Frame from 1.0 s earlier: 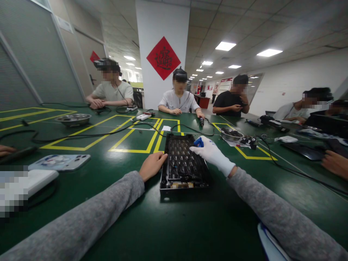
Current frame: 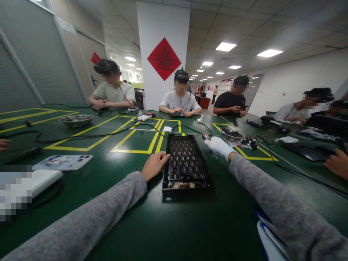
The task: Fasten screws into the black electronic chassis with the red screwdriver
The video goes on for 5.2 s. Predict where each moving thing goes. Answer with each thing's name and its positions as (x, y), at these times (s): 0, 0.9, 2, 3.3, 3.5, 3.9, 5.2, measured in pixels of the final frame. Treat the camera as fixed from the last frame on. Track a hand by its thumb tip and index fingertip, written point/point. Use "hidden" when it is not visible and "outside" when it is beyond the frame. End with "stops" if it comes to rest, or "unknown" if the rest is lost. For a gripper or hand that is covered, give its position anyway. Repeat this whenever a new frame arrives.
red and black screwdriver: (207, 139) (193, 142) (188, 141) stops
left hand: (169, 154)/(164, 162) (180, 174)/(178, 178) (180, 172)/(178, 175) stops
right hand: (203, 142)/(206, 145) (190, 146)/(181, 147) (187, 148)/(180, 145) stops

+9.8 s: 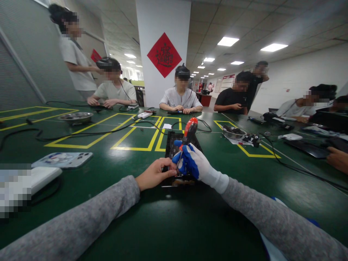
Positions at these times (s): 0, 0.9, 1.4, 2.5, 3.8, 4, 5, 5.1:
red and black screwdriver: (188, 136) (187, 136) (186, 136) (186, 137) (204, 148) (202, 145) stops
left hand: (178, 172)/(175, 175) (177, 172)/(174, 174) (178, 172)/(177, 175) (177, 172)/(175, 174) (169, 159)/(169, 150) (168, 160)/(169, 150) unknown
right hand: (185, 146)/(178, 143) (186, 147)/(178, 143) (186, 146)/(178, 143) (187, 145)/(178, 142) (204, 150)/(210, 154) (204, 150)/(209, 155) (189, 156)/(191, 148) (189, 157)/(191, 149)

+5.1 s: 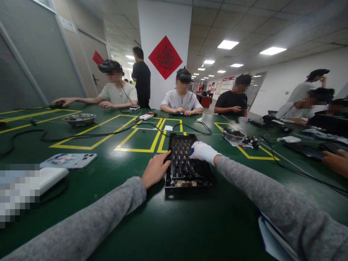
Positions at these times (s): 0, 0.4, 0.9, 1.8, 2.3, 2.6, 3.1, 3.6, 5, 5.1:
left hand: (169, 160)/(171, 151) (169, 160)/(171, 151) (170, 160)/(171, 151) (189, 164)/(187, 166) (187, 162)/(186, 165) (188, 163)/(187, 166) (189, 166)/(189, 169) (187, 159)/(187, 173) (188, 158)/(191, 173) (186, 157)/(191, 169)
right hand: (191, 159)/(193, 151) (190, 159)/(194, 159) (191, 177)/(194, 176) (191, 162)/(195, 165) (193, 160)/(192, 164) (193, 160)/(192, 162) (191, 165)/(195, 168) (192, 174)/(195, 172) (192, 166)/(193, 166) (195, 154)/(197, 156)

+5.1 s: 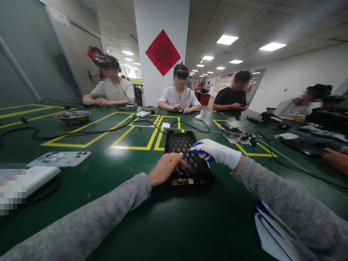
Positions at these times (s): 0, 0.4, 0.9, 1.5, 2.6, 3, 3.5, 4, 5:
red and black screwdriver: (201, 145) (203, 148) (196, 129) (205, 134) (193, 133) stops
black electronic chassis: (185, 159) (185, 159) (179, 160) stops
left hand: (182, 154)/(187, 166) (168, 153)/(166, 153) (178, 154)/(177, 153) (182, 152)/(188, 171) (182, 151)/(183, 163) (186, 164)/(183, 165) (185, 164)/(187, 166) (186, 167)/(185, 169) (186, 167)/(184, 169)
right hand: (191, 151)/(193, 153) (204, 156)/(210, 157) (194, 136)/(194, 143) (198, 142)/(196, 146) (188, 145)/(188, 148) (188, 144)/(188, 146) (191, 143)/(185, 142) (195, 141)/(187, 140) (194, 143)/(187, 140)

